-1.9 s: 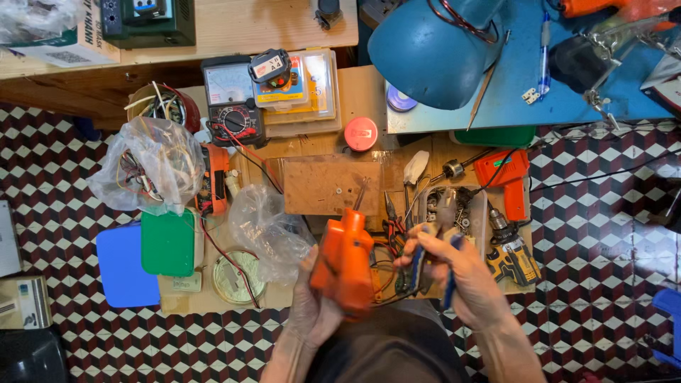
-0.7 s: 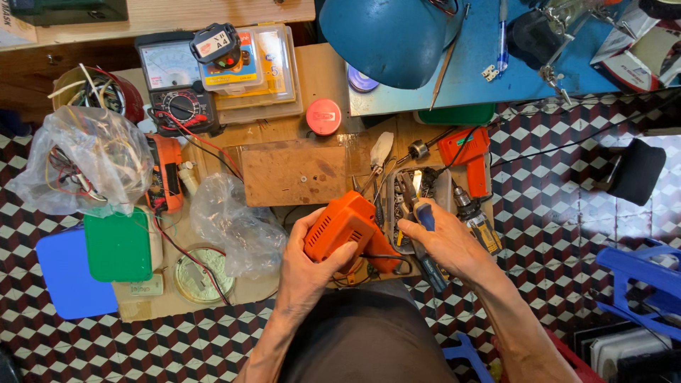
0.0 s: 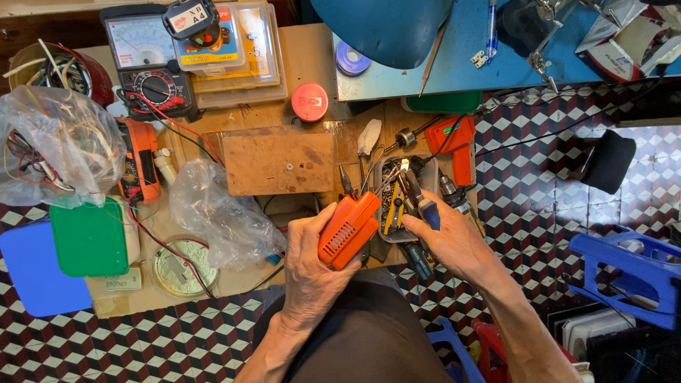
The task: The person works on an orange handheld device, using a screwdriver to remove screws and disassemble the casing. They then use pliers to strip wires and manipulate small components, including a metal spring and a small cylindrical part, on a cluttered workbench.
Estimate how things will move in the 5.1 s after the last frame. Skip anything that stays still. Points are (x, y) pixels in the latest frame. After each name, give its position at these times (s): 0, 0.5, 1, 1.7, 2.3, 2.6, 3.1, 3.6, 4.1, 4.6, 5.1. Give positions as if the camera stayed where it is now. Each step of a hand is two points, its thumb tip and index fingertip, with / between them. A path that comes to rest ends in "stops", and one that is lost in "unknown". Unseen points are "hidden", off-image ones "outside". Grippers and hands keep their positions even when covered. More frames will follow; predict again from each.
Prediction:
orange soldering gun: (348, 230) (351, 230) (353, 229) (354, 232) (329, 260) (326, 267) (326, 273) (276, 275) (309, 233) (311, 228) (314, 228)
blue-handled pliers: (424, 203) (421, 203) (419, 206) (418, 209) (386, 250) (381, 256) (379, 261) (358, 193) (336, 142) stops
purple-handled screwdriver: hidden hidden hidden hidden (402, 201) (402, 201) (402, 201) (402, 201) (403, 195) (435, 191) (437, 197)
yellow utility knife: (394, 209) (394, 209) (394, 209) (394, 209) (394, 209) (394, 209) (394, 209) (394, 209) (394, 209) (394, 209) (446, 182)
left hand: (365, 251)/(334, 206) (365, 259)/(340, 209) (364, 257)/(339, 209) (363, 258)/(339, 211) (324, 288)/(317, 246) (322, 297)/(313, 252) (322, 304)/(312, 254) (289, 297)/(260, 258) (311, 240)/(300, 217) (309, 234)/(299, 210) (303, 231)/(294, 211)
right hand: (408, 216)/(408, 197) (405, 217)/(408, 192) (401, 219)/(414, 232) (399, 223)/(412, 236) (368, 257)/(374, 263) (363, 261)/(371, 274) (361, 265)/(370, 284) (343, 203)/(347, 211) (405, 204)/(409, 196) (409, 204)/(416, 203) (407, 198)/(425, 189)

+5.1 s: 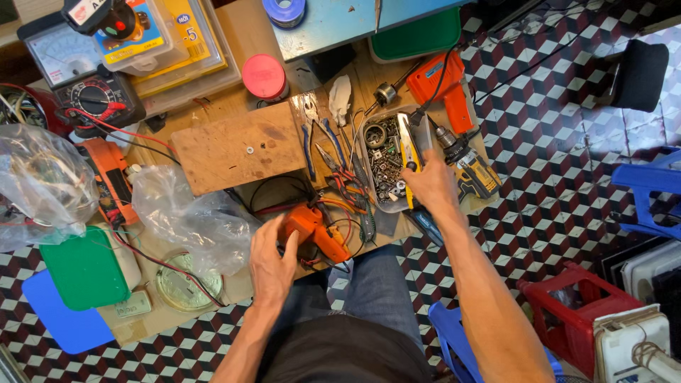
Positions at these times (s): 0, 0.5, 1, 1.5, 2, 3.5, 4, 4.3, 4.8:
orange soldering gun: (309, 228) (295, 227) stops
purple-handled screwdriver: (434, 165) (452, 157) (455, 147) stops
yellow utility knife: (409, 157) (427, 163) (430, 155) (431, 155) (430, 156) (429, 155) (428, 156) stops
left hand: (294, 235)/(280, 216) (387, 187)/(386, 155) (386, 176)/(383, 156) (389, 189)/(387, 195) (391, 190)/(385, 180) (398, 172)/(398, 166) (389, 170)/(389, 165) (391, 163)/(391, 159) (389, 163)/(391, 157)
right hand: (406, 172)/(426, 157) (423, 172)/(426, 161) (422, 164)/(421, 155) (428, 159)/(423, 152) stops

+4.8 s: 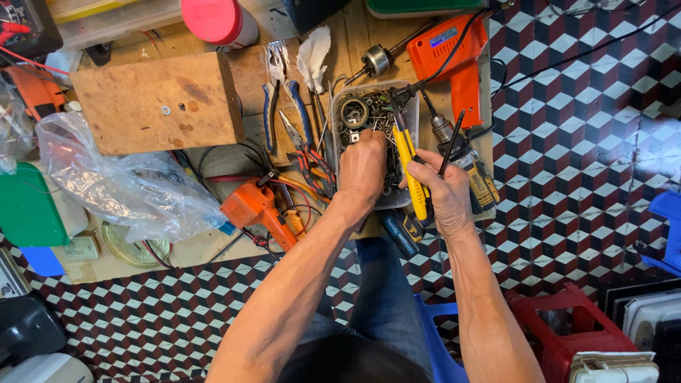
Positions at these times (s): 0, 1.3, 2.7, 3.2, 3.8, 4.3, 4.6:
purple-handled screwdriver: (446, 163) (253, 353) (210, 222) (251, 204) (270, 204) (333, 188) (337, 187)
yellow utility knife: (409, 165) (384, 157) stops
left hand: (374, 153)/(377, 147) (177, 328)/(200, 302) (147, 172)/(169, 174) (177, 180)/(188, 168) (83, 142)/(78, 127) (271, 221)/(252, 187) (295, 185)/(289, 166)
right hand: (413, 165)/(406, 155) (217, 326)/(219, 308) (164, 195)/(175, 172) (212, 205)/(221, 197) (239, 188)/(242, 183) (304, 183)/(310, 180) (308, 180)/(315, 176)

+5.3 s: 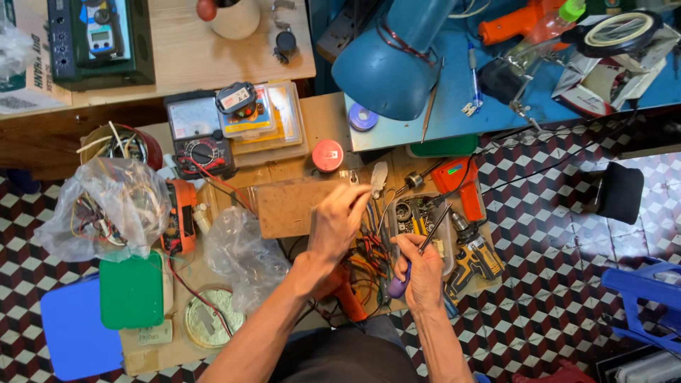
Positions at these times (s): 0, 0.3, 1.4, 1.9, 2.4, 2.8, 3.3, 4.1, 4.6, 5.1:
orange soldering gun: (338, 287) (338, 287) (338, 287) (338, 287) (338, 287) (338, 287) (338, 287) (326, 245) (341, 248) (352, 271)
purple-handled screwdriver: (419, 251) (428, 258) (436, 235) (410, 242) (405, 242) (393, 242) (373, 240) (370, 229) (404, 233) (424, 246)
small bent copper wire tip: hidden hidden (402, 214) (379, 228) (377, 231) (372, 232) hidden hidden (386, 217) (405, 230)
left hand: (366, 197)/(366, 190) (389, 128)/(389, 119) (383, 209)/(391, 211) (368, 226)/(376, 221) (366, 228)/(375, 222) (365, 242)/(370, 229) (315, 255)/(307, 232) (331, 269)/(326, 230) (360, 273)/(346, 228) (372, 288)/(357, 243)
right hand: (405, 240)/(404, 239) (413, 247)/(410, 246) (413, 224)/(412, 217) (390, 234)/(386, 228) (385, 236)/(380, 232) (375, 237)/(375, 233) (356, 237)/(356, 234) (354, 225)/(354, 225) (391, 224)/(389, 221) (415, 235)/(411, 230)

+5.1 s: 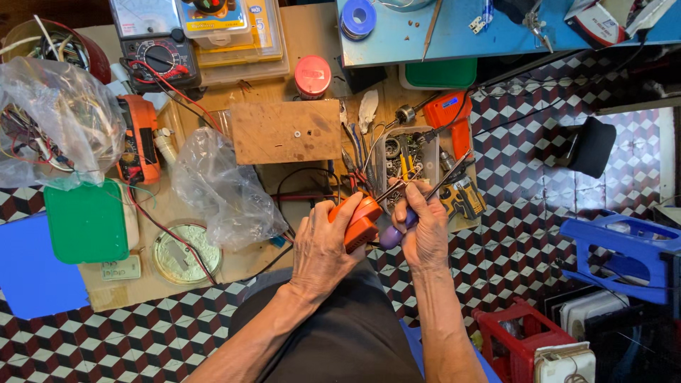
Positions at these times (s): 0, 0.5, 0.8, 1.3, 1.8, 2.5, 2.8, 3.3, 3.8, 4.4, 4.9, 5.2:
orange soldering gun: (360, 220) (346, 245) (338, 249) (331, 251) (333, 249) (330, 248) (332, 246) (329, 244) (323, 245) stops
left hand: (366, 242)/(356, 192) (364, 244)/(355, 194) (368, 251)/(354, 195) (365, 249)/(354, 195) (368, 258)/(354, 198) (373, 255)/(353, 197) (373, 255)/(354, 198) (373, 256)/(355, 198) (371, 253)/(353, 196) (373, 258)/(355, 200) stops

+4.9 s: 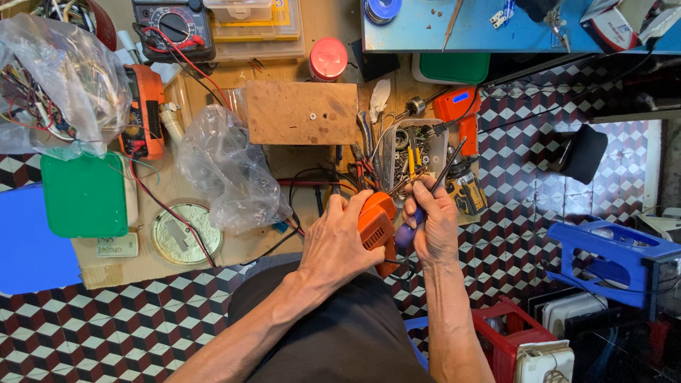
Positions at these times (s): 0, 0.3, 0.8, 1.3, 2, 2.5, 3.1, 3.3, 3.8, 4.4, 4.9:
orange soldering gun: (377, 221) (376, 222) (378, 224) (380, 220) (374, 215) (366, 221) (355, 274) (345, 289) (339, 278) (342, 274) (341, 266)
purple-handled screwdriver: (431, 193) (429, 192) (428, 191) (430, 181) (422, 176) (390, 222) (404, 248) (407, 242) (378, 218) (414, 220) (410, 222)
small bent copper wire tip: (414, 178) (414, 177) (412, 177) (409, 172) (405, 165) (397, 185) (386, 212) (394, 214) (348, 189) (353, 185) (350, 178)
left hand: (386, 249)/(367, 190) (385, 251)/(366, 189) (380, 249)/(367, 191) (387, 246)/(368, 188) (380, 243)/(361, 187) (373, 251)/(357, 194) (370, 211)/(379, 211) (366, 212)/(378, 206) (338, 205)/(356, 201) (344, 201)/(357, 205) (338, 193)/(354, 194)
right hand: (423, 186)/(420, 180) (422, 186)/(420, 182) (419, 185)/(420, 177) (411, 177)/(410, 177) (410, 167)/(401, 179) (363, 213)/(365, 211) (374, 252)/(365, 221) (371, 241)/(373, 236) (345, 223)/(352, 224) (417, 239)/(399, 215) (425, 241)/(407, 220)

